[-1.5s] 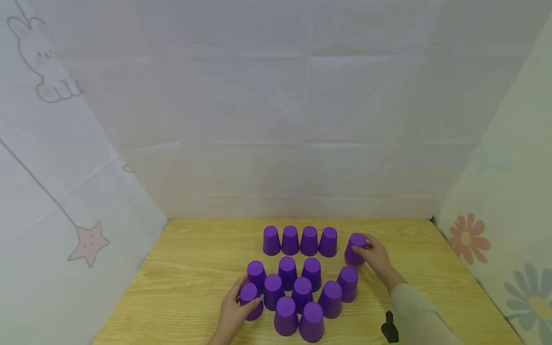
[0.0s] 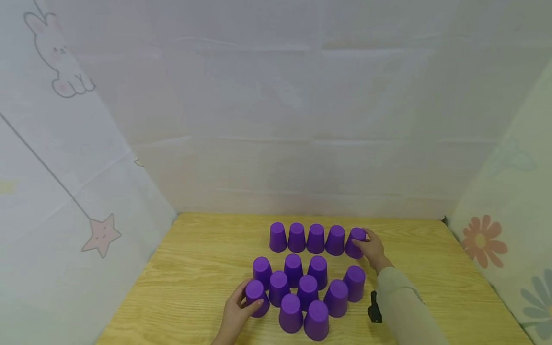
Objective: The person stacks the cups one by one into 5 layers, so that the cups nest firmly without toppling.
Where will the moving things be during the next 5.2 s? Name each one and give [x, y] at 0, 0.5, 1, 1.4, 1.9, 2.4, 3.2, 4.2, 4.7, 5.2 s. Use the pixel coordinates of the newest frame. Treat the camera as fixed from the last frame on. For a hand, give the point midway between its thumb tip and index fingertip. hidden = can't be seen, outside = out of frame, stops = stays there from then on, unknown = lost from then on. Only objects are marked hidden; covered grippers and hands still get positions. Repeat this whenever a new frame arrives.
purple plastic cup: [257, 299] [257, 299] [257, 299] [255, 298] [254, 292] [255, 278] [269, 251] [288, 221] [298, 217] [303, 217]
left hand: [249, 289] [250, 289] [250, 288] [248, 287] [248, 280] [250, 266] [263, 241] [282, 209] [293, 208] [298, 206]
right hand: [351, 236] [354, 234] [355, 234] [357, 237] [359, 239] [351, 249] [326, 281] [309, 307] [308, 312] [308, 315]

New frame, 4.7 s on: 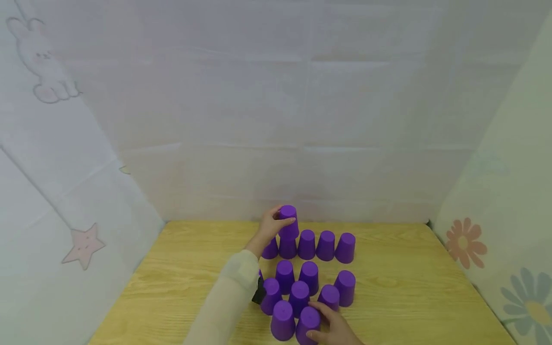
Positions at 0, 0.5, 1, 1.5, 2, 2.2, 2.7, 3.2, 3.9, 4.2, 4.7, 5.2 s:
purple plastic cup: [308, 326] [308, 326] [309, 328] [310, 329] [311, 328] [312, 328] [319, 326] [324, 319] [329, 287] [334, 266] [336, 244] [329, 232]
left hand: [284, 213] [289, 211] [292, 213] [292, 214] [292, 215] [291, 214] [286, 212] [277, 223] [269, 259] [269, 277] [272, 297] [274, 307]
right hand: [301, 318] [300, 321] [302, 322] [303, 323] [303, 323] [304, 323] [310, 318] [317, 310] [322, 277] [327, 259] [328, 237] [321, 223]

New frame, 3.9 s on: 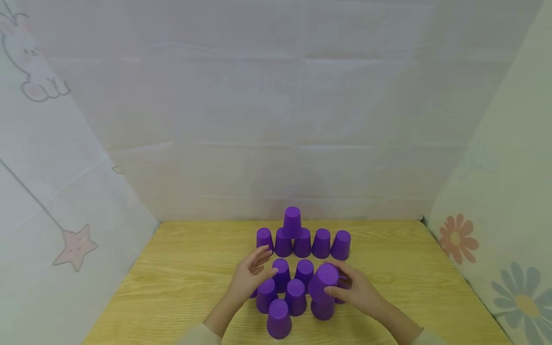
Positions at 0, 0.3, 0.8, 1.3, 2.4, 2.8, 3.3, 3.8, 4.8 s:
purple plastic cup: [324, 285] [329, 264] [331, 242] [325, 230] [319, 225] [317, 224] stops
left hand: [264, 257] [265, 275] [268, 295] [270, 305] [278, 319] [278, 321] [278, 321] [278, 319] [275, 306]
right hand: [318, 275] [323, 257] [323, 235] [317, 221] [311, 216] [310, 215] [309, 213] [313, 215] [324, 249]

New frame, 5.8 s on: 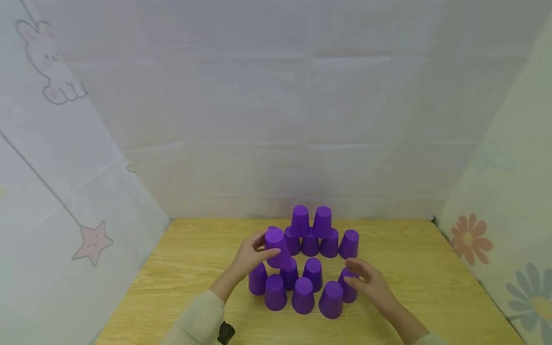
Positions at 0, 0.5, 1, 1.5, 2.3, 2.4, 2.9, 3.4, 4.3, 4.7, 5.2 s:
purple plastic cup: [277, 247] [271, 226] [274, 219] [278, 219] stops
purple plastic cup: [348, 286] [348, 286] [348, 286] [348, 284] [349, 285] [349, 285] [354, 282] [356, 267] [353, 245] [352, 233] [350, 226]
left hand: [270, 240] [264, 218] [266, 211] [271, 213] [272, 215] [271, 215] [261, 222] [255, 242] [252, 264] [250, 267] [250, 269]
right hand: [339, 269] [348, 270] [344, 276] [343, 278] [342, 277] [343, 277] [350, 274] [350, 260] [349, 238] [347, 227] [344, 220]

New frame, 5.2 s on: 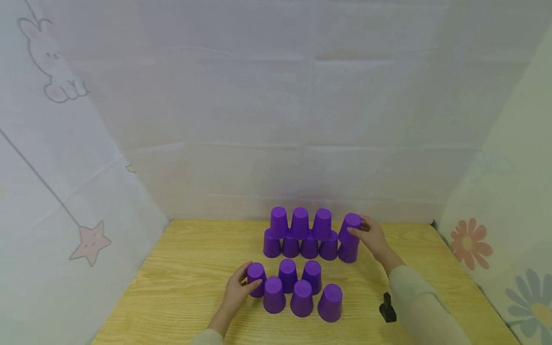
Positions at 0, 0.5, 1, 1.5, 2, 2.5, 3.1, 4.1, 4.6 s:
purple plastic cup: [256, 280] [256, 280] [257, 281] [256, 280] [252, 270] [252, 258] [258, 245] [282, 222] [292, 213]
left hand: [249, 271] [250, 271] [250, 272] [248, 271] [245, 261] [246, 250] [253, 237] [276, 213] [286, 203]
right hand: [344, 223] [342, 221] [341, 220] [341, 219] [342, 220] [344, 224] [347, 239] [328, 281] [326, 290]

